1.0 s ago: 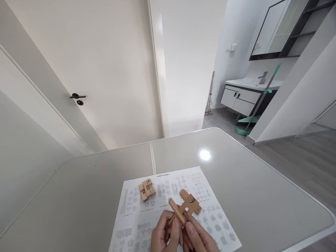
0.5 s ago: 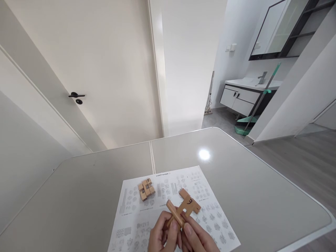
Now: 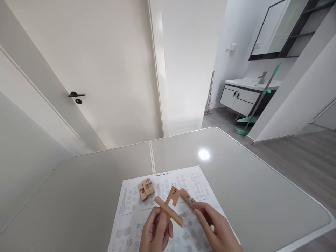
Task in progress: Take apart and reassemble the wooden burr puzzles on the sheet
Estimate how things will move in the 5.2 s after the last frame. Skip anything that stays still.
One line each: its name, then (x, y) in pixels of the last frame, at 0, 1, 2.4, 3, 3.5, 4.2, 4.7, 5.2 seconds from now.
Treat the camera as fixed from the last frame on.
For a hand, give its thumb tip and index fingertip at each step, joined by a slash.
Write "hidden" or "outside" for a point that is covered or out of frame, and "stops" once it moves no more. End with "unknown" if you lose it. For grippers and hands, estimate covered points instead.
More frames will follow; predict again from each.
flat wooden cross puzzle: hidden (163, 205) (167, 208) (168, 209) (169, 210) (172, 212) (173, 216) (176, 214)
flat slotted wooden slat: (188, 199) (186, 198) hidden (186, 208) (186, 208) (180, 211) (181, 214) (183, 217)
right hand: (196, 212)/(192, 210) (192, 204)/(193, 211) unknown

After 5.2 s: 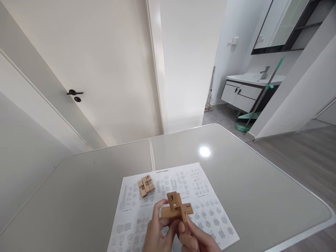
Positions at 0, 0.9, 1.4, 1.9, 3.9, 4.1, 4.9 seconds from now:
flat wooden cross puzzle: (176, 210) (179, 212) (181, 213) (179, 213) (197, 169) stops
pale notched wooden block: (151, 183) (151, 183) (151, 183) (151, 183) (150, 184) (150, 184) (167, 185)
pale notched wooden block: (142, 188) (142, 188) (142, 188) (142, 188) (143, 189) (143, 189) (159, 191)
tan notched wooden block: (146, 185) (146, 185) (146, 185) (146, 185) (147, 186) (147, 186) (163, 188)
left hand: (178, 215)/(172, 198) (179, 221)/(166, 191) (182, 229)/(172, 194) (180, 228)/(171, 193) (154, 188)/(149, 174) (155, 190)/(149, 175) (172, 198)/(166, 176)

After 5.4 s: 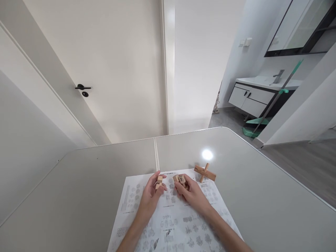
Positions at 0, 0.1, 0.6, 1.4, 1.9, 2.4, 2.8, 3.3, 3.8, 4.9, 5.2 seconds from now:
pale notched wooden block: (182, 180) (182, 181) (175, 189) (177, 185) (172, 188) (167, 190) (167, 191) (168, 193) (170, 186) (178, 172) (176, 174)
pale notched wooden block: (159, 182) (158, 182) (159, 184) (169, 190) (170, 193) (169, 193) (169, 194) (170, 195) (171, 196) (176, 187) (177, 195)
tan notched wooden block: (176, 180) (176, 180) hidden hidden hidden hidden hidden hidden hidden (178, 219) (178, 219)
left hand: (162, 183)/(161, 172) (160, 181)/(160, 172) (149, 177)/(166, 175) (177, 197)/(169, 175) (178, 200)/(171, 179) (178, 199)/(171, 179) (179, 200)/(172, 180) (179, 203)/(173, 180) (179, 201)/(173, 182) (173, 197)/(173, 180) (168, 187)/(171, 190)
right hand: (175, 181)/(175, 185) (175, 183)/(175, 182) (175, 191)/(171, 188) (178, 183)/(170, 182) (175, 187)/(171, 185) (175, 188)/(175, 188) (175, 188)/(175, 189) (176, 189)/(176, 192) (178, 185)/(178, 184) (187, 173)/(184, 174) (184, 175)/(180, 174)

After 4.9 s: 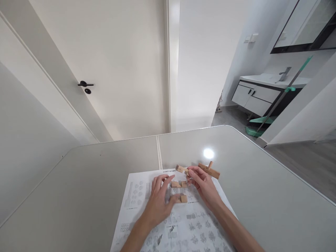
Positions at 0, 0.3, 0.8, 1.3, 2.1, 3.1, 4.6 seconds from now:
pale notched wooden block: (182, 169) (179, 171) (181, 170) (177, 185) (172, 184) (175, 180) (172, 183)
pale notched wooden block: (179, 184) (180, 192) (178, 193) (169, 186) (169, 186) (172, 184) (172, 190)
left hand: (176, 194)/(176, 177) (171, 185)/(174, 188) (179, 194)/(178, 194) (165, 179)/(172, 185) (174, 191)/(174, 175) (178, 189)/(183, 186) (180, 198)/(175, 182)
right hand: (191, 171)/(187, 171) (188, 172)/(183, 171) (189, 171)/(185, 172) (181, 184)/(177, 182) (178, 186)/(177, 184) (180, 183)/(180, 184) (179, 185)/(177, 186)

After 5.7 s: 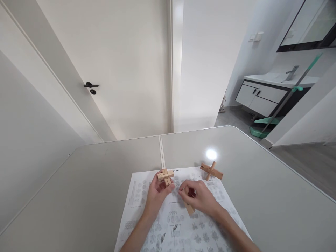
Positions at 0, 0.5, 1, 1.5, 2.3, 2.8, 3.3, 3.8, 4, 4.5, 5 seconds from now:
pale notched wooden block: (166, 176) (168, 177) (171, 177) (171, 180) (170, 182) (173, 189) (187, 169) (193, 164) stops
pale notched wooden block: (167, 180) (170, 182) (172, 184) (175, 188) (176, 190) (178, 193) (187, 169) (193, 165) stops
tan notched wooden block: (188, 202) (182, 182) (180, 180) (180, 181) (178, 181) (180, 189) (188, 169) (194, 164) stops
left hand: (173, 183)/(167, 173) (177, 185)/(170, 173) (181, 189)/(171, 172) (182, 192)/(173, 174) (183, 195)/(175, 175) (185, 201)/(178, 178) (175, 184)/(170, 174) (174, 182)/(173, 181) (174, 182)/(174, 180) (173, 182)/(173, 183) (172, 180)/(173, 182)
right hand: (181, 192)/(180, 196) (187, 177)/(183, 174) (184, 182)/(179, 176) (184, 183)/(180, 179) (184, 184)/(180, 173) (184, 182)/(182, 192) (189, 173)/(188, 174) (186, 177)/(186, 179) (187, 176)/(186, 179) (196, 166)/(190, 167) (190, 170)/(187, 171)

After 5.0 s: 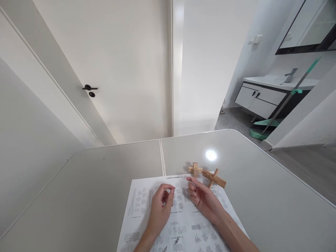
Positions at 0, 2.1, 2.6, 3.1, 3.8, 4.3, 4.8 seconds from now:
flat wooden cross puzzle: (214, 178) (214, 178) (214, 178) (214, 178) (210, 188) (175, 215) (173, 221)
left hand: (174, 190)/(175, 192) (129, 190)/(131, 183) (129, 188)/(129, 185) (127, 189)/(127, 185) (133, 191)/(134, 187) outside/(181, 201) outside/(174, 202)

